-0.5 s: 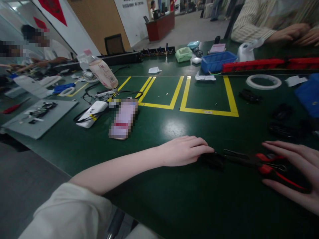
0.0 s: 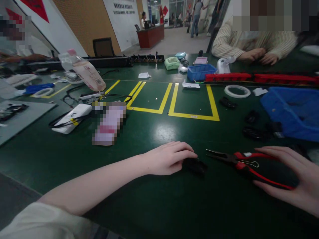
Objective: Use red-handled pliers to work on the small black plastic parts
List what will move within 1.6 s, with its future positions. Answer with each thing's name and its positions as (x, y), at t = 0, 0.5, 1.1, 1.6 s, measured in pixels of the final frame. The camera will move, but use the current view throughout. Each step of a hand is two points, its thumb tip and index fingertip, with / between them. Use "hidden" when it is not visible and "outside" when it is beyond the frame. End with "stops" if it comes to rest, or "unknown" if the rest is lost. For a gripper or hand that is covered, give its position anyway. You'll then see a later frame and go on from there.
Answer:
red-handled needle-nose pliers: hidden hidden (223, 154) (237, 154)
small black plastic part: (194, 166) (195, 168) (190, 162) (190, 157)
left hand: (183, 162)/(196, 159) (187, 171)/(197, 162) (183, 164)/(194, 157) (182, 159)/(191, 153)

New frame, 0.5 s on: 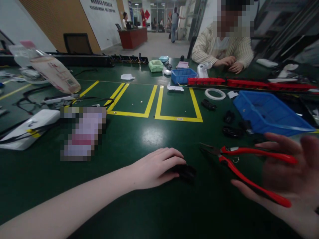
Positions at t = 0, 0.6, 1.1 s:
red-handled needle-nose pliers: hidden (209, 155) (221, 154)
small black plastic part: (184, 173) (179, 167) (179, 161)
left hand: (177, 176)/(186, 166) (173, 169)/(183, 161) (172, 165)/(180, 157)

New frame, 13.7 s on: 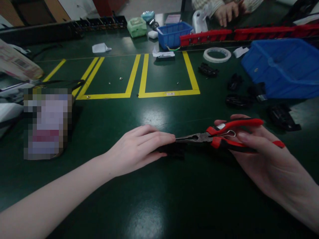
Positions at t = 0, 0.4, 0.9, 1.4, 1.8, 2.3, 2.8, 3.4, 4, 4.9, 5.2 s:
right hand: (235, 131)/(232, 119) (237, 126)/(234, 120) (231, 129)/(231, 121) (227, 130)/(229, 122) (229, 130)/(228, 120) (228, 131)/(228, 120) (231, 131)/(233, 119) (230, 132)/(231, 120) (234, 132)/(235, 120) stops

